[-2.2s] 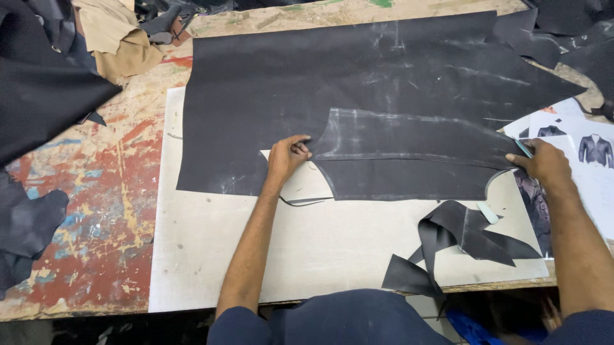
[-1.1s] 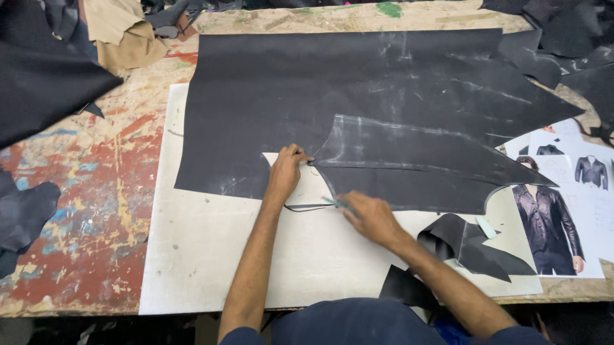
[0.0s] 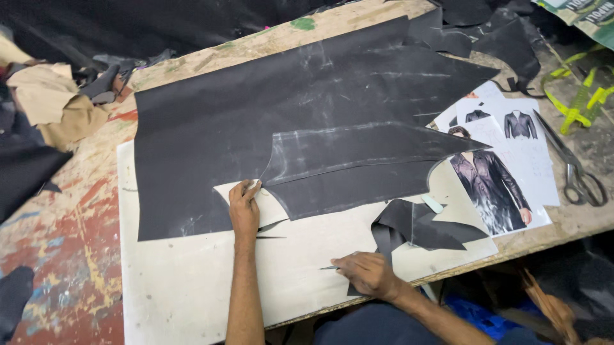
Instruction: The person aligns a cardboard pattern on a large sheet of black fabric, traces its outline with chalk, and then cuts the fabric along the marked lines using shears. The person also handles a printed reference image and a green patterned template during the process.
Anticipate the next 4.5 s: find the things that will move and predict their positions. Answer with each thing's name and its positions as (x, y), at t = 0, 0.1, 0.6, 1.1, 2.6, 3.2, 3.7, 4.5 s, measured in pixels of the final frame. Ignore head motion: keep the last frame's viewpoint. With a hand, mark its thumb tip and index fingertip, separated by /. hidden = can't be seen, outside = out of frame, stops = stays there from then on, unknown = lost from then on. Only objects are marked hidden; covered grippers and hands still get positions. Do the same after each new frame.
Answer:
teal utility knife: (333, 267) (370, 250) (558, 163) (543, 167) (517, 170) (523, 173) stops
left hand: (250, 198)/(259, 184) (252, 200)/(260, 186) (271, 201)/(257, 196) (261, 202)/(254, 198) (257, 200)/(249, 197) (269, 194)/(260, 191) (258, 199)/(255, 194) (249, 208)/(247, 203)
right hand: (339, 271)/(336, 262) (377, 255)/(375, 247) (569, 172)/(575, 168) (559, 162)/(566, 153) (542, 166)/(547, 156) (548, 176)/(553, 166) (552, 184)/(553, 177) (546, 168)/(551, 159)

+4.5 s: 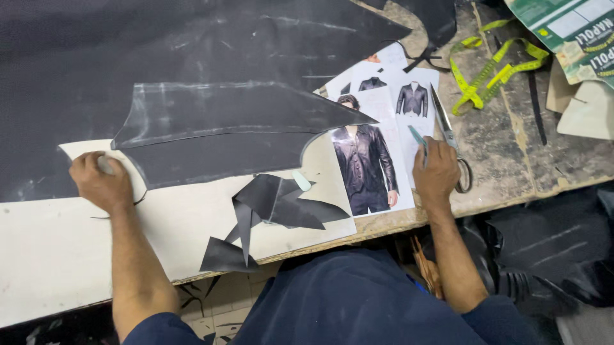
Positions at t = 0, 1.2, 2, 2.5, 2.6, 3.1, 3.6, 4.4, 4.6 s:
teal utility knife: (420, 141) (437, 149) (420, 129) (435, 154) stops
cut black leather panels: (225, 134) (225, 134) (225, 134) (222, 121) (221, 121) (223, 124) (232, 131) (309, 119) (334, 113)
left hand: (107, 164)/(105, 159) (109, 170)/(104, 158) (105, 126)/(81, 123) (141, 128)/(116, 117) (140, 128)/(113, 117) (140, 129)/(114, 120) (161, 97)/(145, 85) (271, 109)/(248, 104) (294, 84)/(281, 86)
right hand: (421, 146)/(426, 137) (433, 164)/(436, 160) (398, 136)/(404, 122) (295, 160)/(295, 143) (302, 168)/(302, 153) (324, 193)/(330, 181) (331, 203)/(338, 188) (455, 198)/(468, 175) (454, 195)/(467, 170)

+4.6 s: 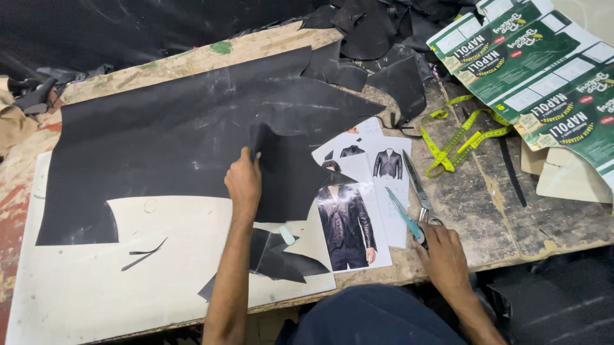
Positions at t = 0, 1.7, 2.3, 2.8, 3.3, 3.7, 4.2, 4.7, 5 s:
cut black leather panels: (291, 174) (426, 135) stops
pale blue tailor's chalk: (287, 235) (298, 221) (339, 190) (339, 190) (339, 190) (339, 190) (339, 190) (341, 200) (347, 215)
cardboard pattern, beige with green printed side: (535, 77) (535, 77) (535, 77) (566, 34) (505, 63) (324, 172) (205, 239) (213, 235) (212, 235)
left hand: (258, 152)/(249, 154) (253, 254)/(251, 236) unknown
right hand: (415, 246)/(423, 222) (285, 234)/(275, 226) (471, 151)/(490, 124) outside (566, 47)/(566, 26) (360, 103)/(358, 83) (367, 225)/(363, 214) (336, 208)/(319, 202) (309, 234)/(310, 221)

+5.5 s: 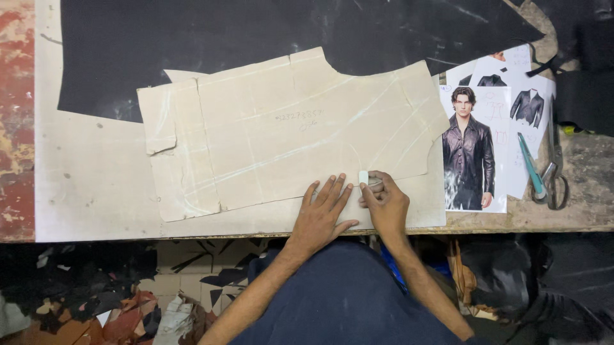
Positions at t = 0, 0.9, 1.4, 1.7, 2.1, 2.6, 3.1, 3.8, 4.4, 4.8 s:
pale blue tailor's chalk: (364, 178) (372, 172) (364, 155) (356, 150) (335, 144) (312, 143) (288, 148) (264, 156) (247, 160) (235, 166)
left hand: (358, 223)/(350, 186) (352, 218)/(350, 182) (352, 199)/(354, 190) (354, 194)/(359, 188) (364, 193)/(367, 189) (372, 191)/(370, 187) (371, 191)/(367, 189) (365, 189)/(361, 184) (362, 188)/(359, 183) (360, 188)/(357, 183)
right hand: (363, 186)/(371, 171) (364, 173)/(369, 157) (364, 163)/(362, 146) (364, 160)/(358, 147) (360, 154)/(347, 144) (342, 150)/(327, 146) (314, 158)/(299, 156) (273, 173)/(258, 172) (246, 180)/(233, 180) (232, 186)/(218, 187)

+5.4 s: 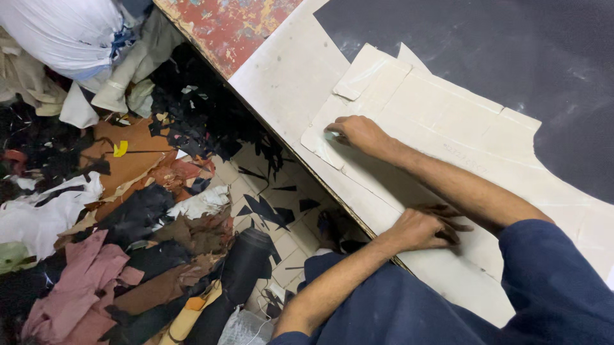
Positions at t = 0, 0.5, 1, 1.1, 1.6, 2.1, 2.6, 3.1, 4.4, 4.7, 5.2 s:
pale blue tailor's chalk: (331, 134) (348, 222) (453, 276) (439, 281) (383, 242) (330, 163) (329, 163) (328, 153) (351, 181) (345, 180) (393, 229)
cardboard pattern, beige with green printed side: (456, 165) (456, 165) (456, 165) (456, 165) (456, 165) (456, 165) (456, 165) (456, 165) (456, 165) (456, 165) (454, 187)
left hand: (449, 247)/(455, 239) (438, 253)/(446, 243) (309, 162)/(293, 141) (306, 160)/(291, 139) (311, 160)/(303, 145) (309, 157)/(306, 147) (311, 158)/(309, 147) (314, 158)/(313, 147) (315, 160)/(315, 149) (311, 141)/(310, 128) (349, 95)/(338, 76)
right hand: (337, 138)/(328, 130) (359, 227)/(360, 202) (452, 290)/(458, 272) (442, 294)/(447, 274) (387, 251)/(388, 233) (327, 169)/(328, 156) (332, 170)/(331, 157) (327, 160)/(329, 148) (347, 185)/(358, 176) (343, 187)/(355, 177) (387, 231)/(388, 228)

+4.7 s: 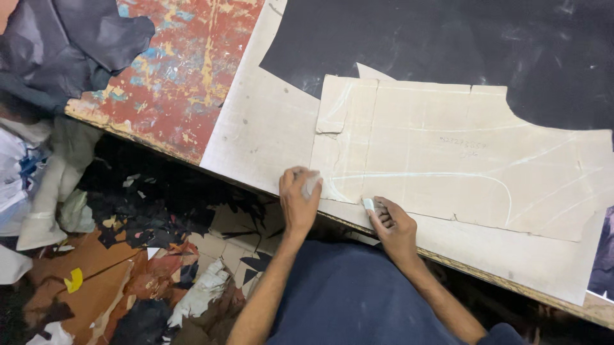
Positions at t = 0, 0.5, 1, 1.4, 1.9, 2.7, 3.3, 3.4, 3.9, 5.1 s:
pale blue tailor's chalk: (368, 204) (433, 229) (467, 232) (498, 182) (392, 205) (381, 197) (380, 197) (380, 196) (408, 202) (385, 197)
cardboard pattern, beige with green printed side: (462, 158) (465, 165) (468, 168) (474, 128) (478, 122) stops
left hand: (321, 182)/(314, 171) (332, 124)/(311, 109) (336, 120)/(340, 128) (339, 141)/(342, 141) (362, 189)/(359, 164) (362, 197)/(357, 170) (362, 197)/(357, 171) (362, 198)/(357, 172) (363, 198)/(358, 172) (356, 194)/(355, 169)
right hand: (370, 212)/(377, 197) (430, 233)/(427, 229) (469, 236)/(463, 230) (495, 188)/(496, 184) (392, 215)/(399, 197) (380, 207)/(387, 191) (378, 205)/(386, 191) (378, 204)/(386, 190) (407, 210)/(416, 196) (387, 206)/(387, 190)

